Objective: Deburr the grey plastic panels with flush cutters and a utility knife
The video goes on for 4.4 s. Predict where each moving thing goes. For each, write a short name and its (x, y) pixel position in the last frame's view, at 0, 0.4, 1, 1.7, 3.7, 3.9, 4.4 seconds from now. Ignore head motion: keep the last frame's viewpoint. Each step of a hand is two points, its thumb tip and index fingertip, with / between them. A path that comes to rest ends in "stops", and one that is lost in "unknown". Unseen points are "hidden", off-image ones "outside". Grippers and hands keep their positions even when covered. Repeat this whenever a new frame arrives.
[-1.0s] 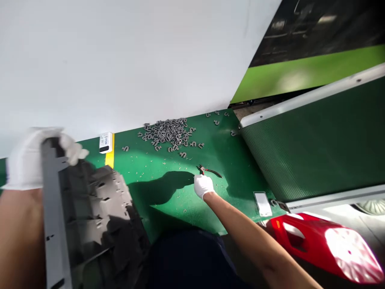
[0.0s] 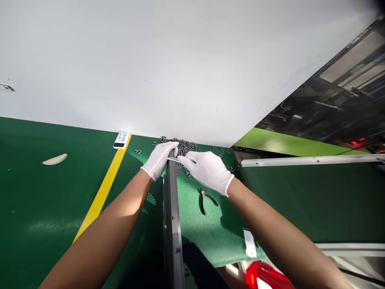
grey plastic panel: (173, 221) (174, 224) (175, 228) (177, 225) (179, 233) stops
metal utility knife: (177, 161) (178, 160) (178, 169) (197, 169) (198, 282) (199, 285) (200, 288)
left hand: (180, 143)/(175, 156) (181, 144)/(177, 156) (180, 144)/(177, 155) (187, 159)/(184, 145) (183, 163)/(184, 156) stops
right hand: (180, 158)/(191, 170) (179, 158)/(192, 170) (178, 167)/(195, 177) (201, 169)/(220, 186) (205, 288)/outside (208, 287)/outside outside

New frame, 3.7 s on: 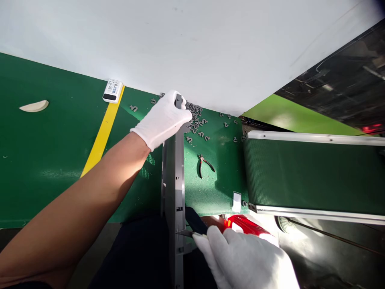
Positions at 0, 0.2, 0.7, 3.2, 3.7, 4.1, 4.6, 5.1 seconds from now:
grey plastic panel: (174, 193) (175, 193) (175, 193) (155, 173) (156, 173) (151, 169) (142, 174) (143, 177)
metal utility knife: (191, 234) (192, 236) (193, 239) (208, 151) (177, 103) (168, 97) (146, 101) (145, 101)
left hand: (186, 119)/(187, 110) (186, 119)/(188, 110) (186, 120)/(188, 111) (177, 87)/(165, 97) (175, 83)/(166, 91) (166, 86)/(156, 90) (151, 75)/(138, 89) (147, 80)/(137, 93)
right hand: (198, 240)/(218, 254) (201, 239)/(218, 255) (200, 242)/(220, 258) (212, 127)/(192, 147) (181, 103)/(194, 122) (173, 95)/(190, 112) (145, 93)/(166, 115) (142, 96)/(165, 117)

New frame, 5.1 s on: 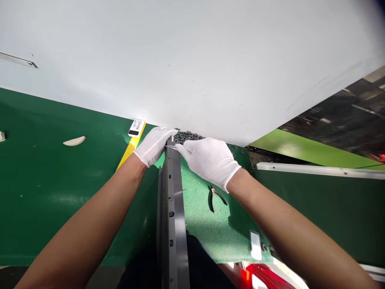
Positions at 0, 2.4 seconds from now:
metal utility knife: (176, 148) (194, 142)
left hand: (178, 132)/(171, 142) (178, 140)/(177, 141)
right hand: (176, 146)/(190, 159) (198, 143)/(199, 164)

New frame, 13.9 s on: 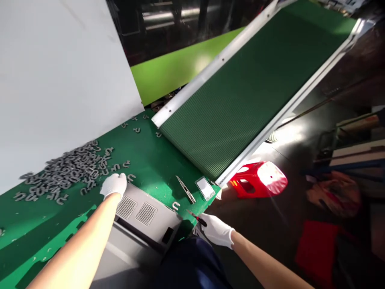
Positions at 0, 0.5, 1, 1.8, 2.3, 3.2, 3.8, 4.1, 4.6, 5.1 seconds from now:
grey plastic panel: (129, 239) (123, 253) (123, 257) (122, 258) (123, 257) (123, 258) (124, 259) (129, 257) (126, 245) (127, 246)
red and black flush cutters: (198, 219) (188, 219) (187, 220) (187, 221) (187, 221) (185, 220) (185, 218) (187, 209) (146, 190) (146, 190)
small grey U-shaped plastic offcut: (176, 206) (177, 213) (177, 214) (178, 215) (178, 214) (177, 212) (179, 211) (130, 174) hidden hidden
left hand: (120, 174)/(120, 179) (175, 206)/(180, 206) (176, 208)/(180, 209) (177, 208)/(180, 211) (176, 209)/(182, 209) (177, 208)/(181, 208) (184, 202)/(178, 209) (112, 172)/(118, 174) (140, 176)/(138, 181) (139, 176)/(138, 181)
right hand: (201, 224)/(196, 223) (195, 227)/(192, 222) (195, 228)/(193, 225) (190, 224)/(191, 224) (189, 224)/(191, 226) (190, 225)/(190, 223) (190, 221)/(191, 221) (187, 214)/(190, 218) (141, 191)/(152, 198) (142, 191)/(151, 198)

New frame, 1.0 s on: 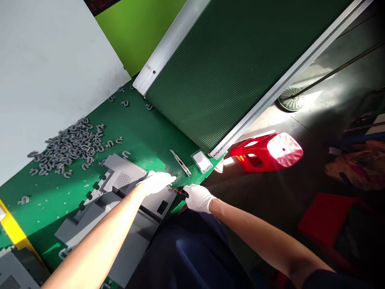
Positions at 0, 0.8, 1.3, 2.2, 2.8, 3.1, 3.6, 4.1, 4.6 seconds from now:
grey plastic panel: (120, 221) (119, 221) (121, 221) (121, 221) (120, 223) (125, 221) (121, 212) stops
red and black flush cutters: (180, 192) (180, 192) (181, 193) (179, 191) (179, 190) (180, 182) (138, 165) stops
small grey U-shaped plastic offcut: (170, 186) (171, 187) (171, 186) (171, 185) (171, 184) (116, 149) hidden hidden hidden
left hand: (168, 181)/(174, 182) (170, 181)/(174, 183) (169, 182)/(176, 182) (170, 181)/(175, 181) (176, 176)/(170, 182) (94, 148)/(104, 150) (128, 151)/(130, 157) stops
right hand: (188, 199)/(187, 196) (183, 195)/(185, 195) (183, 195)/(185, 197) (183, 196)/(184, 194) (183, 192)/(185, 193) (179, 186)/(183, 190) (132, 166)/(146, 172) stops

